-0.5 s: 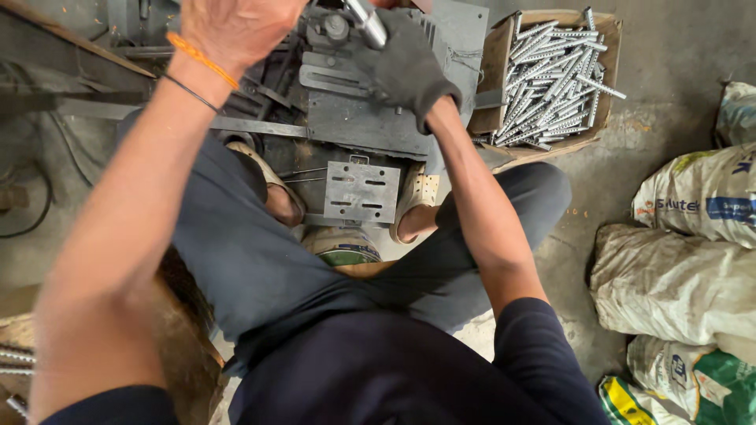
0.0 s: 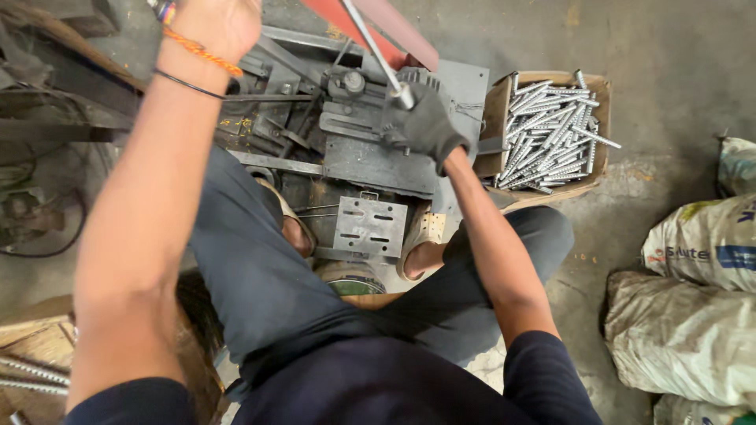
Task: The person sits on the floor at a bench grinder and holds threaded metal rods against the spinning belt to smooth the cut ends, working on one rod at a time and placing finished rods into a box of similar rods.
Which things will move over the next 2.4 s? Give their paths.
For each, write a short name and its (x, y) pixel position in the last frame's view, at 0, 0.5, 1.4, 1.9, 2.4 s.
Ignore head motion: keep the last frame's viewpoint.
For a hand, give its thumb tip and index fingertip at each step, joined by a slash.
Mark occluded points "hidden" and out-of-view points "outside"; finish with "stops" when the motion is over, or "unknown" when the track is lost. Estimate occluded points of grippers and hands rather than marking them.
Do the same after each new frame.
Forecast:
long steel rod with socket end: (378, 54) (378, 54) (368, 61) (368, 39) (360, 43)
right hand: (391, 108)/(398, 105) (372, 107)/(382, 108) (345, 82)/(344, 95) (343, 50)/(339, 62) (339, 11)/(346, 18)

